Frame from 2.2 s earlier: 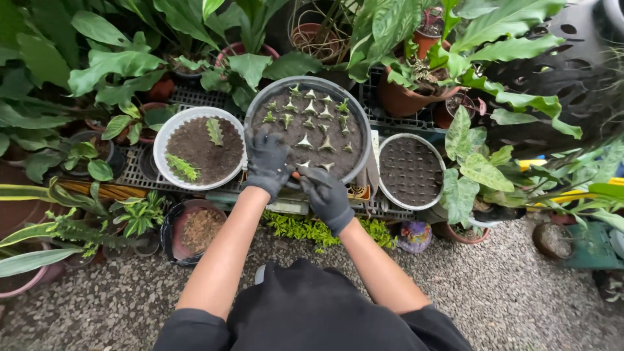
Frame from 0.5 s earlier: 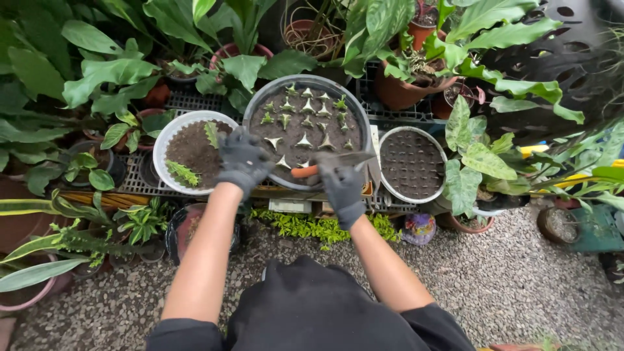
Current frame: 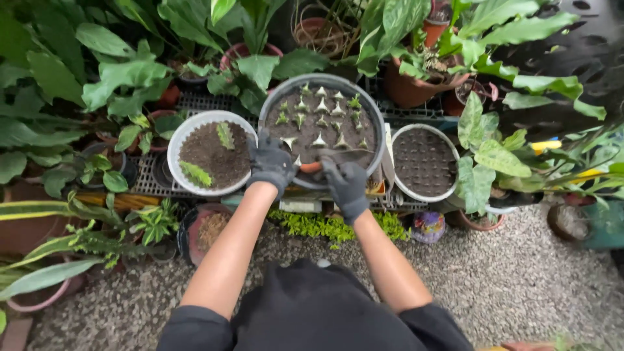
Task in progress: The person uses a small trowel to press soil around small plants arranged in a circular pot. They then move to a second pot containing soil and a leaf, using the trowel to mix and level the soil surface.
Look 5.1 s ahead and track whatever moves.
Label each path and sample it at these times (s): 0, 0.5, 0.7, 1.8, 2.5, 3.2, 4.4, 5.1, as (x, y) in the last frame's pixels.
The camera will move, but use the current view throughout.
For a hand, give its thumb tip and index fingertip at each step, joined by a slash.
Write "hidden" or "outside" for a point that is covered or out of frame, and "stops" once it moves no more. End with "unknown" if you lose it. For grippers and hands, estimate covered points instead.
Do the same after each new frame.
orange-handled knife-like trowel: (336, 161) (375, 132) (369, 126) (383, 169) (369, 193) (314, 199) (240, 180) (233, 187)
gray round pot of star-shaped cuttings: (321, 131) (321, 131) (321, 131) (323, 130) (318, 140) (253, 150) (196, 138) (200, 142)
white round pot of soil: (214, 153) (214, 153) (214, 153) (214, 153) (214, 153) (199, 168) hidden (131, 252)
left hand: (296, 166)/(285, 157) (310, 147)/(306, 135) (342, 157)/(326, 154) (285, 137)/(289, 120) (219, 172)/(220, 171) (210, 205)/(213, 199) unknown
right hand: (326, 159)/(319, 162) (370, 129)/(360, 122) (357, 129)/(345, 124) (367, 167)/(362, 167) (357, 189)/(351, 188) (301, 204)/(298, 194) (230, 172)/(231, 176) (228, 175)/(229, 179)

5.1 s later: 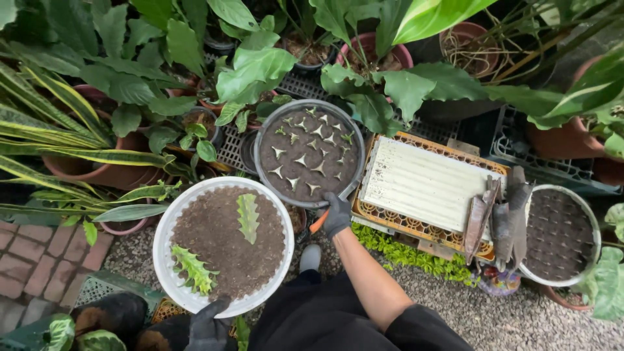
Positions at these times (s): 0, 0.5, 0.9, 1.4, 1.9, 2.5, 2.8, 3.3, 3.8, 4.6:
orange-handled knife-like trowel: (330, 207) (341, 221) (439, 223) (541, 238) (544, 223) (494, 201) (510, 205) outside (555, 230) (554, 243)
white round pot of soil: (223, 247) (237, 230) (341, 203) (445, 195) (457, 204) stops
bright green spiky cutting: (193, 269) (193, 269) (193, 269) (193, 269) (193, 269) (461, 203) (484, 204) (600, 269) (562, 232) (535, 266)
pale green serrated cutting: (248, 217) (248, 217) (248, 217) (248, 217) (248, 217) (530, 244) (543, 240) outside (616, 249) hidden
left hand: (222, 303)/(211, 285) (236, 286)/(229, 273) (307, 250)/(307, 234) (389, 218)/(391, 212) (408, 204)/(379, 178) (415, 189)/(407, 182) (430, 195)/(425, 186) (523, 230)/(527, 204) (532, 241)/(527, 227) (441, 227)/(434, 217)
right hand: (328, 193)/(327, 196) (331, 209)/(321, 208) (418, 224)/(419, 220) (514, 232)/(507, 227) (522, 222)/(527, 217) (484, 210)/(483, 200) (491, 204)/(500, 196) (603, 231)/(607, 230) (540, 229)/(551, 225) (551, 247)/(542, 230)

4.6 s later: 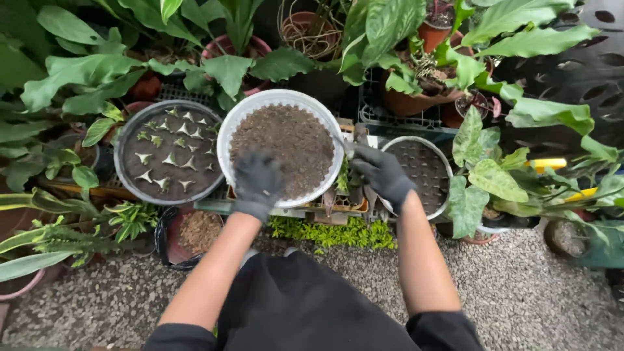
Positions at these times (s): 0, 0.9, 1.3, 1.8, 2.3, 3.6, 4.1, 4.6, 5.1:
orange-handled knife-like trowel: (357, 158) (341, 160) (343, 128) (359, 153) (342, 190) (338, 184) (335, 186) (329, 183) (329, 187)
left hand: (283, 171)/(277, 164) (282, 167)/(286, 136) (286, 137)/(290, 122) (288, 135)/(293, 127) (303, 152)/(306, 151) (265, 143)/(270, 129) (280, 140)/(277, 137) (277, 162)/(279, 138) (257, 132)/(264, 117)
right hand: (356, 162)/(347, 151) (321, 157)/(322, 157) (316, 120)/(324, 123) (337, 155)/(337, 152) (334, 181)/(336, 170) (332, 181)/(339, 166) (328, 185)/(335, 169) (326, 185)/(330, 173) (324, 188)/(326, 179)

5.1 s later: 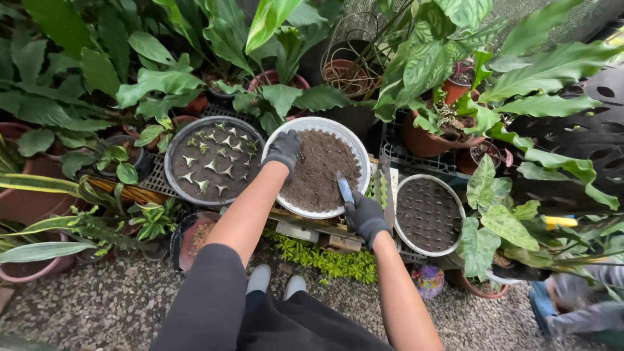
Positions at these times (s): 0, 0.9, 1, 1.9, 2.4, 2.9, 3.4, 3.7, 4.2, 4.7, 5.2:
orange-handled knife-like trowel: (351, 202) (346, 202) (347, 202) (350, 200) (350, 191) (367, 179) (357, 193) (371, 184) (387, 174) (390, 166) (390, 165)
left hand: (289, 147)/(297, 135) (326, 171)/(333, 158) (309, 176)/(325, 164) (322, 165)/(323, 165) (289, 189)/(309, 156) (301, 168)/(312, 158) (301, 176)/(315, 151) (297, 174)/(308, 150) (310, 169)/(318, 147) (332, 185)/(339, 175) (323, 168)/(329, 161)
right hand: (346, 202)/(348, 195) (344, 204)/(348, 202) (345, 204)/(346, 197) (349, 199)/(347, 192) (335, 192)/(335, 192) (361, 187)/(361, 187) (341, 194)/(346, 197) (354, 190)/(352, 190) (368, 181)/(364, 183) (373, 175)/(375, 171) (372, 171)/(376, 169)

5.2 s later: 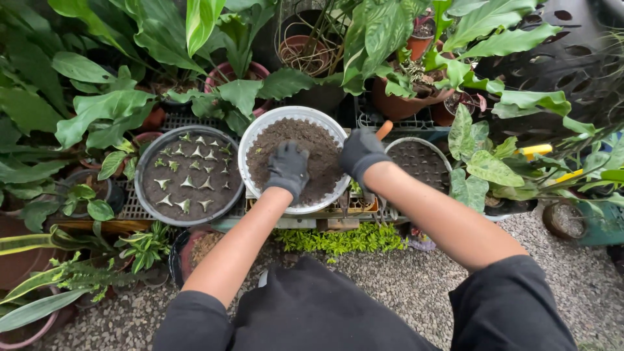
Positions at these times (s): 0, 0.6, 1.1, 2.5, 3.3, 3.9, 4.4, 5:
orange-handled knife-like trowel: (366, 148) (354, 139) (338, 111) (341, 142) (343, 161) (360, 177) (357, 182) (357, 181)
left hand: (299, 165)/(304, 157) (270, 154)/(261, 144) (299, 176)/(287, 150) (295, 147)/(288, 138) (297, 177)/(292, 155) (290, 157)/(298, 139) (292, 160)/(299, 156) (296, 158)/(303, 158)
right hand: (349, 158)/(352, 156) (347, 140)/(347, 140) (329, 123)/(330, 123) (331, 154)/(334, 151) (319, 176)/(329, 165) (347, 167)/(345, 166) (346, 177)/(339, 170) (346, 177)/(336, 170)

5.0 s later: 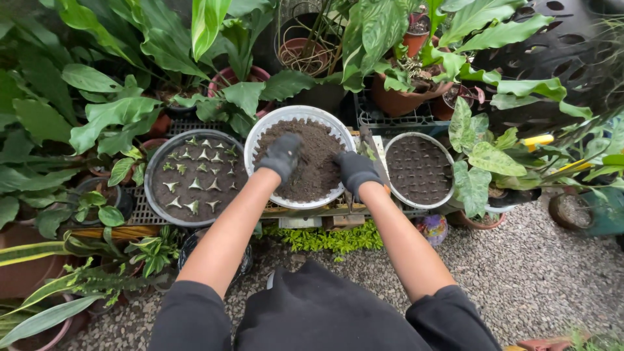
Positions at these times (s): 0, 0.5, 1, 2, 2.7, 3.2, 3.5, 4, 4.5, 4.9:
orange-handled knife-like trowel: (358, 170) (358, 170) (356, 169) (357, 170) (365, 163) (353, 146) (351, 150) (340, 128) (345, 136) (346, 152)
left hand: (297, 149)/(304, 150) (317, 172)/(314, 172) (297, 175)/(303, 170) (302, 152)/(305, 154) (294, 146)/(297, 137) (281, 168)/(269, 133) (290, 166)/(278, 136) (280, 166)/(279, 134) (282, 164)/(274, 136) (286, 154)/(277, 143)
right hand: (346, 165)/(336, 160) (344, 164)/(337, 160) (344, 166)/(337, 161) (345, 167)/(338, 161) (348, 161)/(336, 154) (339, 150)/(340, 146) (335, 153)/(337, 148) (326, 137)/(326, 137) (330, 147)/(333, 142) (327, 156)/(331, 155)

